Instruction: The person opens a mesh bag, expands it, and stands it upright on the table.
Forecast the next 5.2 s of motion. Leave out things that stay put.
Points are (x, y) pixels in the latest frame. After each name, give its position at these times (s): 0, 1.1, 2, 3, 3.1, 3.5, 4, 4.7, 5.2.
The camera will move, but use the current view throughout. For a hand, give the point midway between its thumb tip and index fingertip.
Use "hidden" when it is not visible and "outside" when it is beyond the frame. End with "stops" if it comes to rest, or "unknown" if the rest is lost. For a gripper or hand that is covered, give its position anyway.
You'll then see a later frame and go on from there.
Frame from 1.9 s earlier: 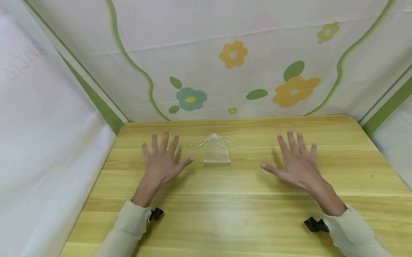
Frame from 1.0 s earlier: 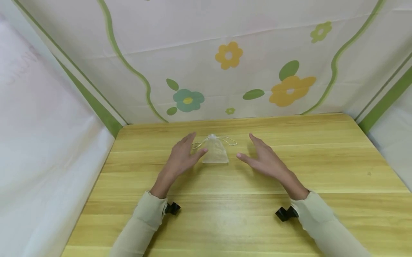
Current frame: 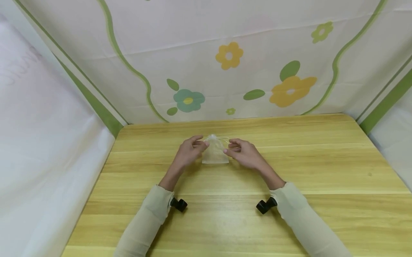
sheer white mesh drawstring bag: (215, 151) (226, 154) (234, 152) (231, 153) (231, 153) (231, 157) stops
left hand: (206, 140) (219, 146) (226, 142) stops
right hand: (227, 146) (232, 144) (239, 140) (239, 141) (238, 141) (236, 142) stops

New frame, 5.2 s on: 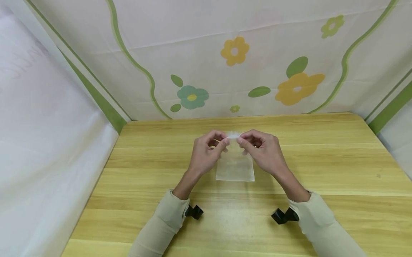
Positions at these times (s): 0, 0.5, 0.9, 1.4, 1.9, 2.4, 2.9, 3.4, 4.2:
sheer white mesh drawstring bag: (234, 158) (232, 153) (234, 155) (232, 155) (233, 155) (232, 154) (228, 151) (231, 158) (231, 160)
left hand: (229, 140) (225, 136) (229, 141) (227, 138) (228, 139) (224, 137) (220, 134) (227, 140) (227, 139)
right hand: (239, 141) (242, 137) (240, 138) (241, 138) (240, 138) (240, 139) (245, 134) (242, 138) (241, 143)

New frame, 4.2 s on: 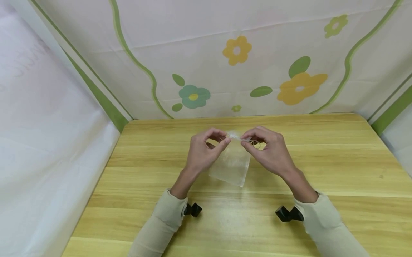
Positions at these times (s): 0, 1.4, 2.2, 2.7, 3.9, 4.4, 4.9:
sheer white mesh drawstring bag: (232, 160) (232, 172) (234, 167) (231, 165) (232, 166) (233, 158) (232, 162)
left hand: (229, 139) (227, 154) (229, 153) (221, 153) (225, 155) (227, 153) (224, 152)
right hand: (243, 143) (240, 155) (240, 152) (244, 152) stops

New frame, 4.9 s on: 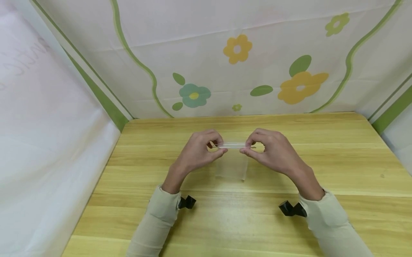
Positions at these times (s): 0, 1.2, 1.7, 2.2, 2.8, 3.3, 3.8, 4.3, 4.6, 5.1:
sheer white mesh drawstring bag: (232, 161) (232, 159) (234, 154) (238, 140) (238, 137) (239, 145) (237, 150) (236, 152) (238, 149) (239, 144)
left hand: (224, 151) (227, 146) (226, 133) (225, 133) (223, 135) (230, 143) (234, 147) (233, 144) (229, 139) (224, 137)
right hand: (246, 152) (245, 149) (249, 138) (257, 128) (257, 125) (250, 132) (243, 146) (244, 149) (247, 144) (251, 139)

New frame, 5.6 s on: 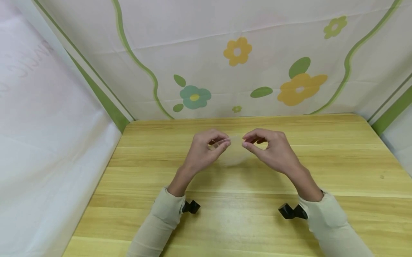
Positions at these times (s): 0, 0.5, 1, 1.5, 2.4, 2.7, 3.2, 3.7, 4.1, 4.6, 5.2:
left hand: (230, 144) (233, 145) (222, 135) (222, 137) (227, 141) (228, 139) (230, 142) (230, 143) (232, 142) (232, 142) (231, 139)
right hand: (245, 144) (245, 142) (252, 135) (249, 138) (249, 136) (248, 134) (248, 136) (245, 139) (244, 136) stops

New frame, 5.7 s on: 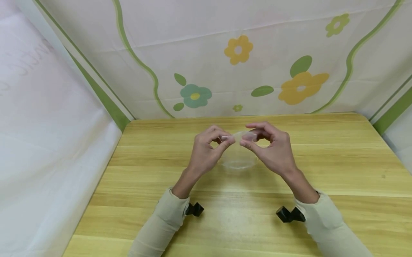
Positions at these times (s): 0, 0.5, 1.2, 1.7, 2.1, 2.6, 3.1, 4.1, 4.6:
sheer white mesh drawstring bag: (239, 151) (240, 149) (235, 141) (237, 143) (237, 145) (236, 147) (236, 144) (236, 152) (234, 145)

